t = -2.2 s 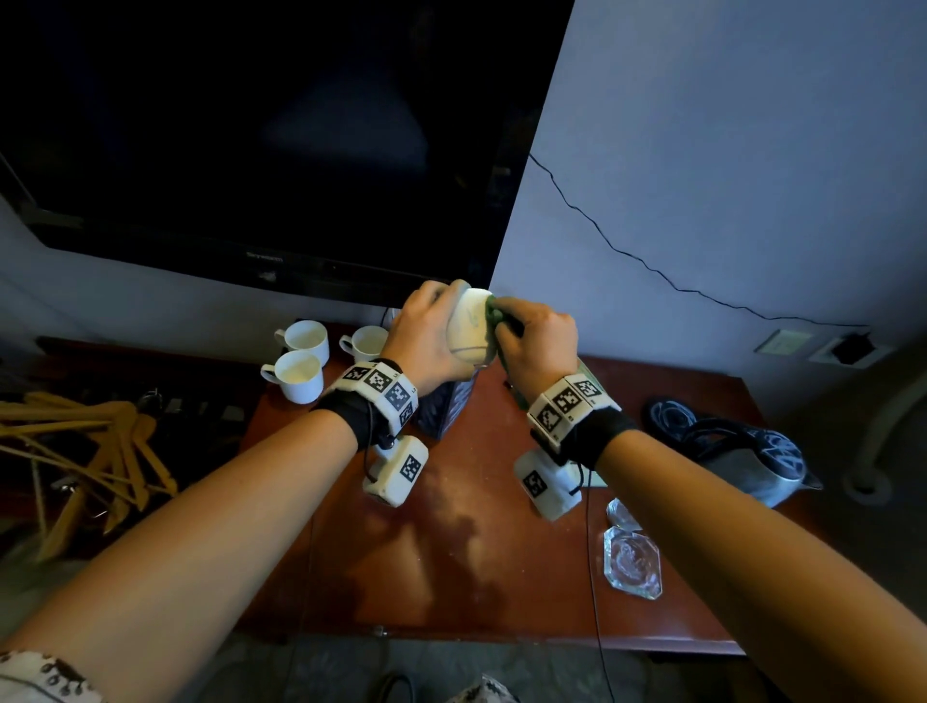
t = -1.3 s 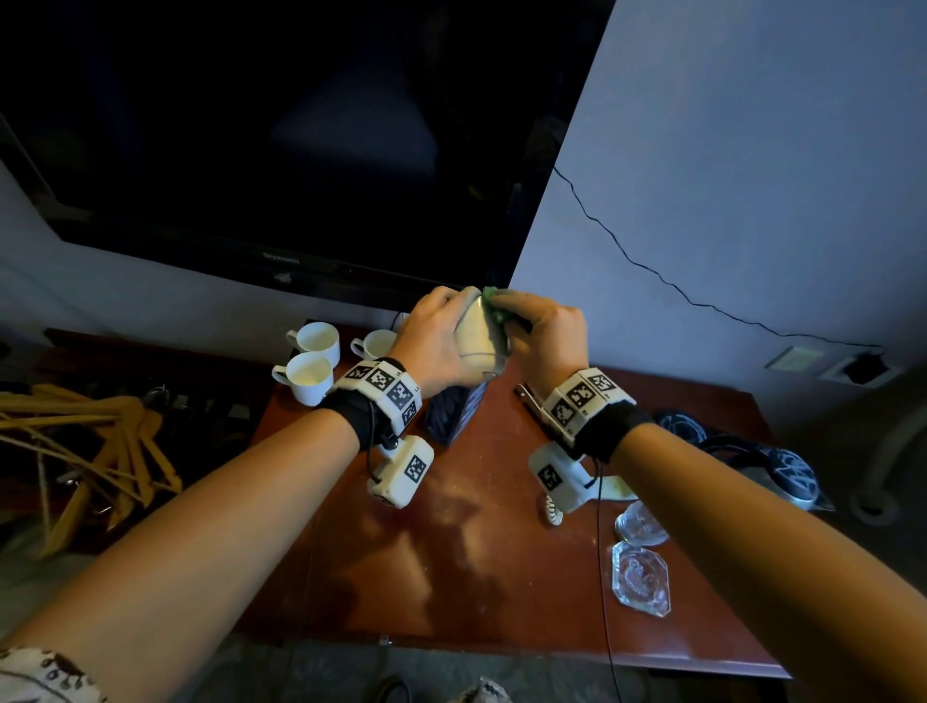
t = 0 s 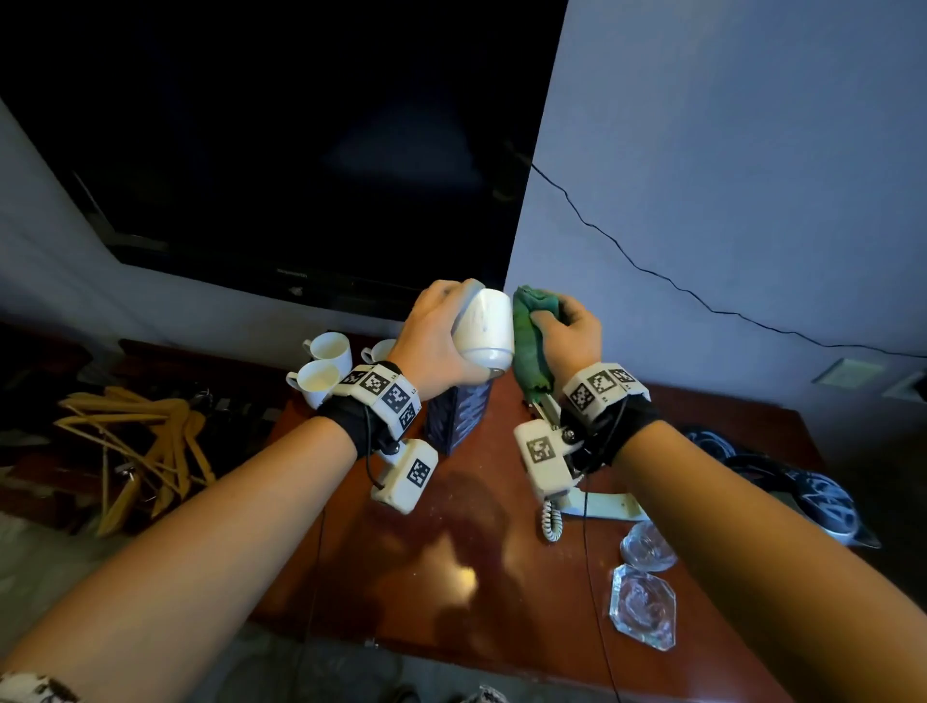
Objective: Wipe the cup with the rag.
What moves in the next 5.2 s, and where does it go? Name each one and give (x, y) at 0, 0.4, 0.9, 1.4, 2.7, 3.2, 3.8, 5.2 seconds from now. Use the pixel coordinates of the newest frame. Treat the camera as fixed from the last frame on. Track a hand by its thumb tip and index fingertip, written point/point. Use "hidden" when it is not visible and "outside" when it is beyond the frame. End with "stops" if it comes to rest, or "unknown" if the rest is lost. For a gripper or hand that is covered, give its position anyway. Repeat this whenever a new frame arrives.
white ceramic cup: (485, 328) (501, 328) (527, 320) (542, 304) (552, 311) (562, 313) (524, 289) (515, 308)
green rag: (532, 336) (542, 337) (547, 318) (564, 313) (593, 354) (563, 384) (552, 318) (542, 282)
left hand: (489, 374)/(475, 290) (518, 371)/(483, 289) (549, 365)/(519, 286) (566, 349)/(535, 275) (570, 356)/(541, 275) (582, 359)/(544, 277) (538, 315)/(497, 260) (526, 353)/(501, 273)
right hand: (540, 318)/(533, 299) (546, 321)/(542, 297) (562, 338)/(543, 309) (576, 332)/(558, 306) (608, 335)/(592, 312) (569, 343)/(562, 333) (565, 341)/(548, 299) (547, 290)/(536, 264)

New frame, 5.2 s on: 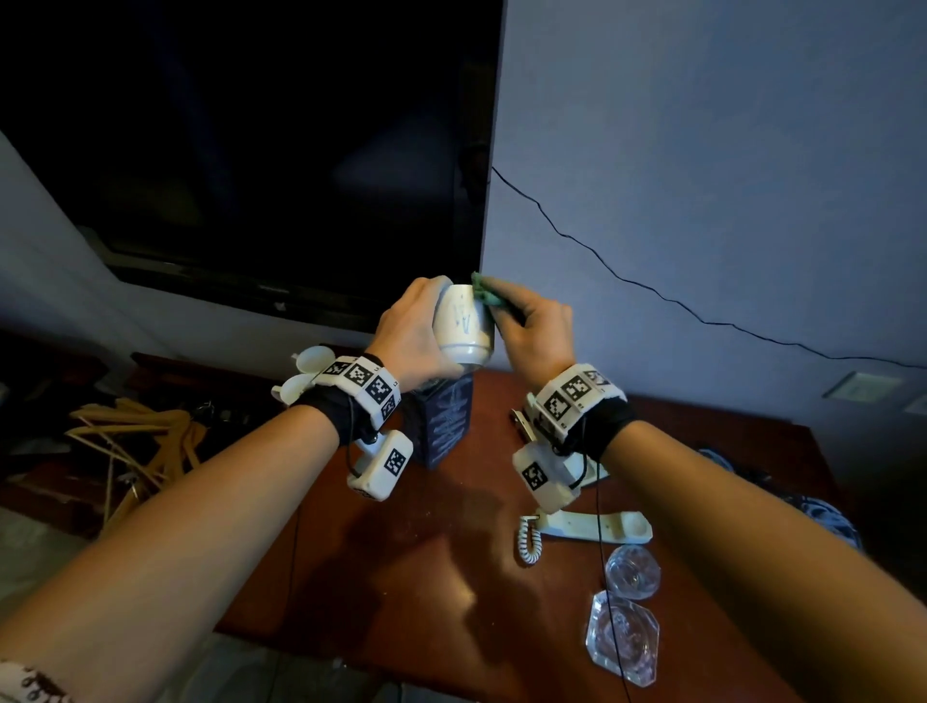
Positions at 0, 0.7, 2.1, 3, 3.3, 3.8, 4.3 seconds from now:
white ceramic cup: (463, 323) (421, 304) (389, 276) (399, 270) (401, 270) (410, 272) (400, 267)
green rag: (490, 297) (445, 305) (379, 294) (418, 319) (411, 288) (436, 312) (410, 263)
left hand: (474, 370)/(451, 288) (437, 347)/(414, 276) (401, 322)/(388, 256) (410, 308)/(383, 234) (414, 303)/(390, 246) (414, 311)/(404, 235) (411, 302)/(389, 230)
right hand: (495, 305)/(483, 279) (457, 320)/(442, 296) (393, 309)/(385, 287) (427, 301)/(425, 280) (420, 315)/(416, 263) (447, 295)/(444, 264) (422, 290)/(407, 252)

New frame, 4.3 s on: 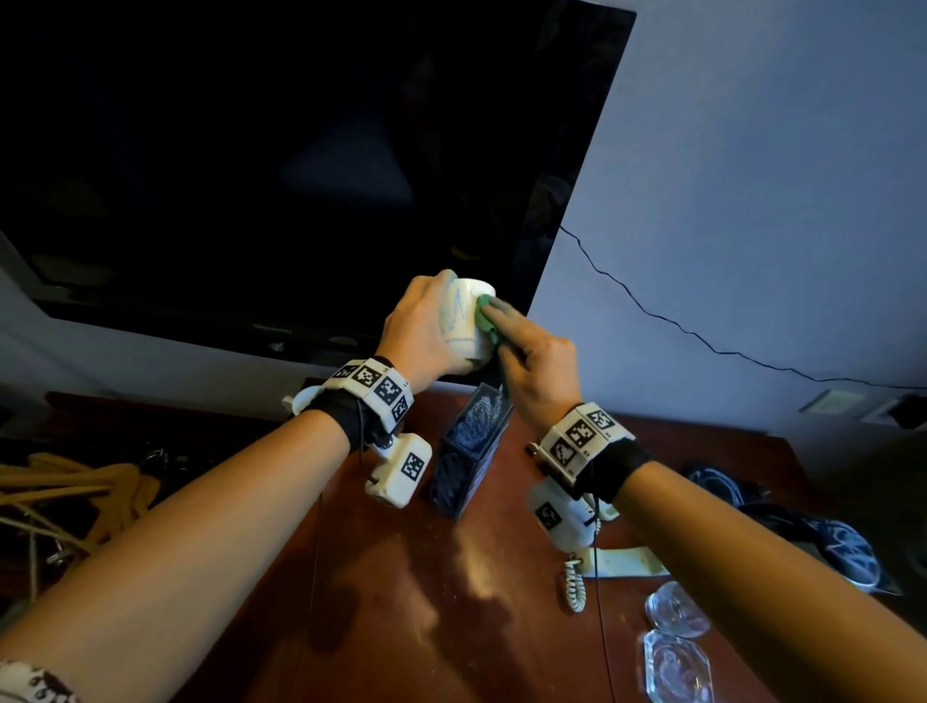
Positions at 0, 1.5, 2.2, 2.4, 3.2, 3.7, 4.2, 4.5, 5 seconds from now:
white ceramic cup: (468, 320) (448, 324) (428, 312) (441, 328) (429, 308) (420, 311) (440, 318) (448, 316) (449, 323)
green rag: (488, 319) (480, 310) (430, 338) (460, 302) (448, 354) (433, 327) (481, 332) (489, 329) (469, 299)
left hand: (485, 361)/(452, 277) (460, 369)/(431, 278) (439, 354)/(410, 277) (455, 367)/(427, 285) (432, 348)/(408, 271) (439, 353)/(413, 278) (452, 365)/(414, 269) (458, 361)/(414, 259) (455, 364)/(433, 291)
right hand: (503, 350)/(485, 306) (496, 323)/(481, 277) (452, 371)/(431, 331) (476, 328)/(459, 288) (459, 350)/(445, 309) (453, 366)/(433, 312) (486, 324)/(477, 290) (492, 325)/(478, 300) (488, 329)/(470, 282)

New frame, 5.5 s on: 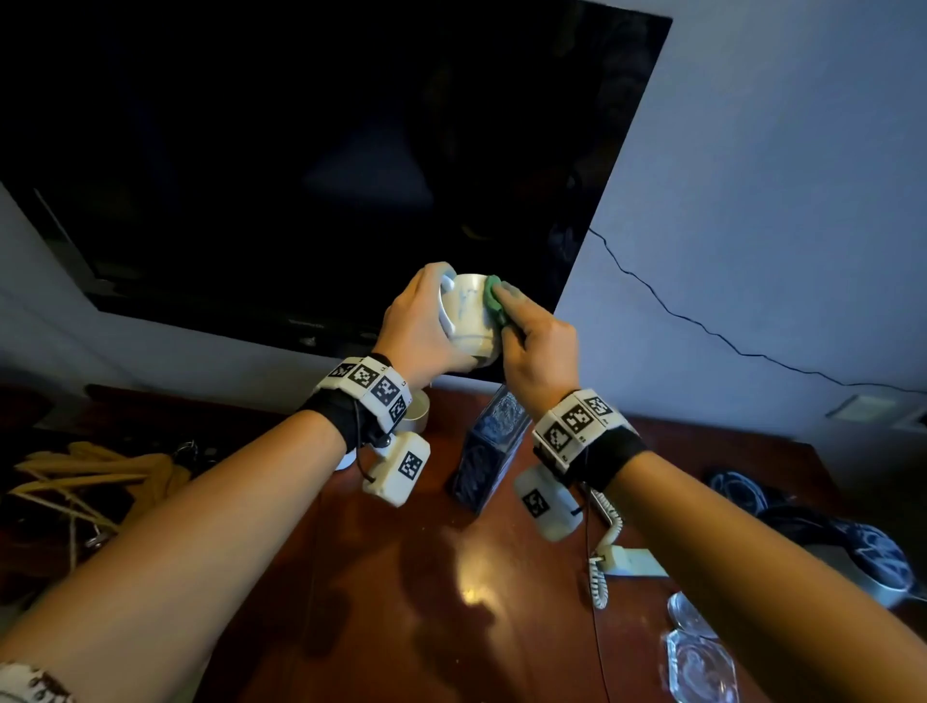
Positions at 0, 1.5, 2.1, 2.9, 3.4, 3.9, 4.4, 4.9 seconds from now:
white ceramic cup: (471, 316) (529, 366) (552, 389) (536, 355) (552, 402) (532, 385) (484, 341) (403, 319)
green rag: (494, 299) (524, 406) (557, 432) (593, 398) (564, 397) (548, 397) (451, 411) (432, 342)
left hand: (486, 357)/(453, 288) (526, 401)/(506, 341) (559, 429)/(512, 351) (518, 389)/(507, 339) (558, 445)/(519, 362) (542, 426)/(500, 352) (482, 395)/(452, 310) (427, 356)/(391, 300)
right hand: (508, 333)/(493, 285) (547, 423)/(525, 393) (580, 400)/(552, 363) (547, 417)/(526, 364) (569, 349)/(542, 362) (558, 356)/(529, 357) (523, 310)/(469, 335) (436, 331)/(443, 304)

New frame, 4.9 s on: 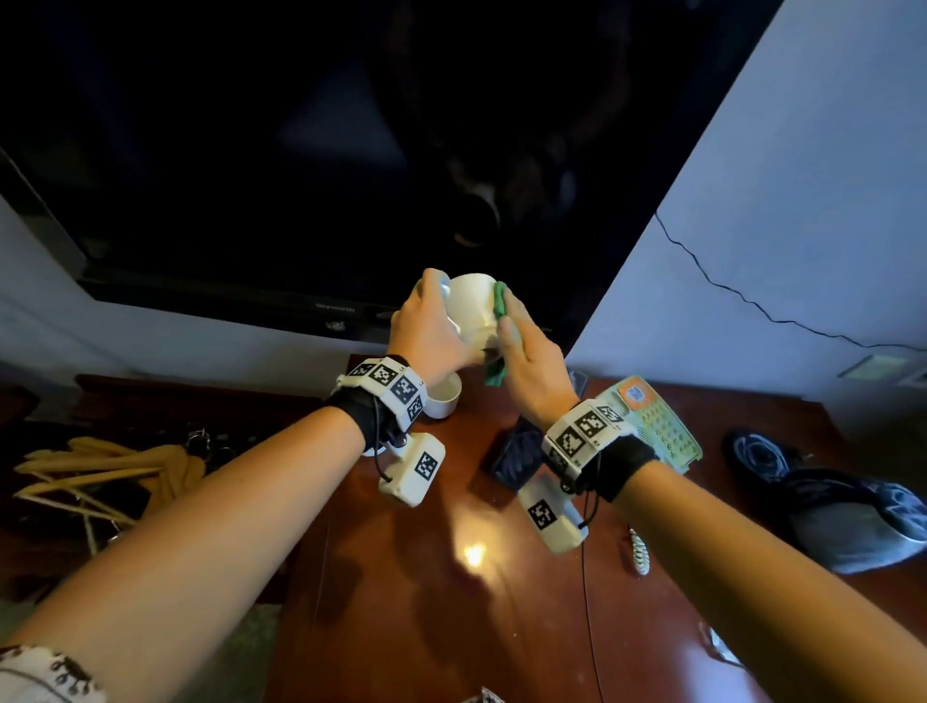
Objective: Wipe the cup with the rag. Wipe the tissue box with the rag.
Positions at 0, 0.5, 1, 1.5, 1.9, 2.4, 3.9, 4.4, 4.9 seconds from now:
white ceramic cup: (472, 309) (480, 349) (453, 379) (437, 415) (443, 429) (441, 437) stops
green rag: (498, 330) (443, 409) (445, 420) (455, 445) (444, 475) (444, 474) (488, 418) (593, 388) (640, 414)
dark tissue box: (521, 446) (521, 446) (521, 446) (521, 446) (521, 446) (521, 446) (521, 446) (521, 446) (533, 412)
left hand: (493, 346)/(448, 285) (477, 401)/(462, 316) (441, 330)/(430, 359) (414, 400)/(419, 394) (429, 428)/(427, 414) (427, 456)/(423, 414) (469, 424)/(472, 420) (568, 401)/(566, 384) (575, 445)/(516, 388)
right hand: (506, 320)/(506, 288) (506, 303)/(461, 337) (460, 338)/(473, 346) (450, 400)/(458, 405) (458, 437)/(462, 436) (455, 438)/(464, 432) (492, 406)/(489, 402) (606, 377)/(585, 386) (643, 406)/(639, 405)

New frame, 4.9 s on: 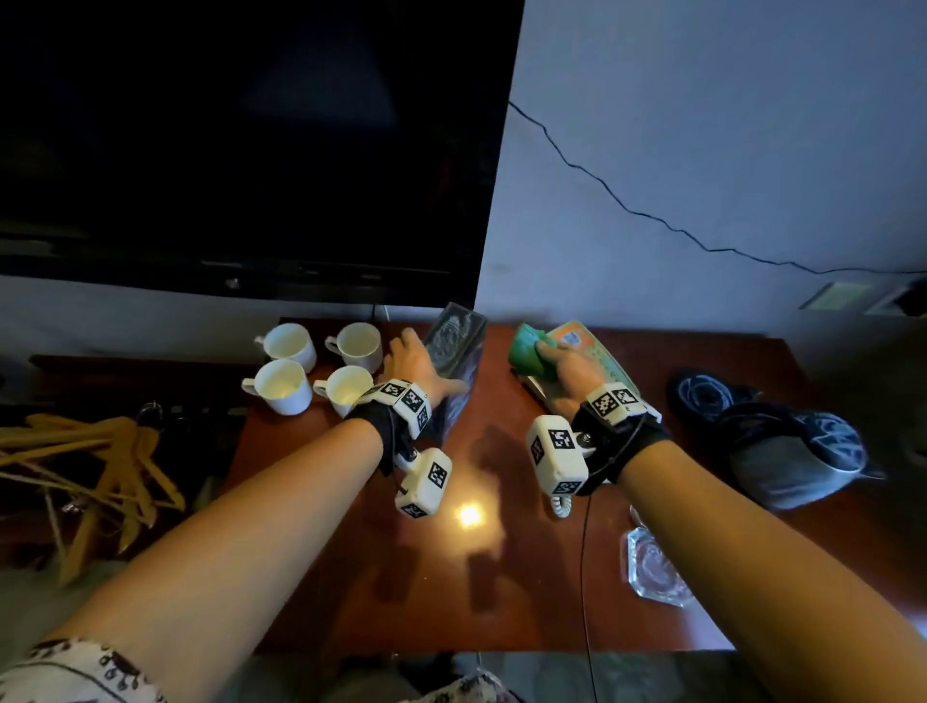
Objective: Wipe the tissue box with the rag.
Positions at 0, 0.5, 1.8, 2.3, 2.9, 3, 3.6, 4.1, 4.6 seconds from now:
green rag: (530, 352) (532, 358) (407, 411) (478, 401) (470, 409) (493, 405) (450, 397) (461, 400) (446, 413)
dark tissue box: (450, 362) (455, 379) (388, 467) (426, 449) (423, 453) (429, 453) (407, 450) (390, 451) (378, 459)
left hand: (465, 388)/(408, 334) (456, 393)/(425, 360) (410, 456)/(399, 423) (425, 462)/(416, 412) (420, 468)/(405, 416) (422, 469)/(406, 417) (406, 465)/(395, 413) (368, 477)/(353, 411) (361, 492)/(344, 414)
right hand: (531, 344)/(531, 344) (525, 356)/(528, 360) (403, 412)/(413, 402) (483, 418)/(486, 397) (476, 423)/(477, 417) (498, 415)/(498, 404) (454, 414)/(454, 405) (461, 404)/(468, 406) (441, 410)/(445, 411)

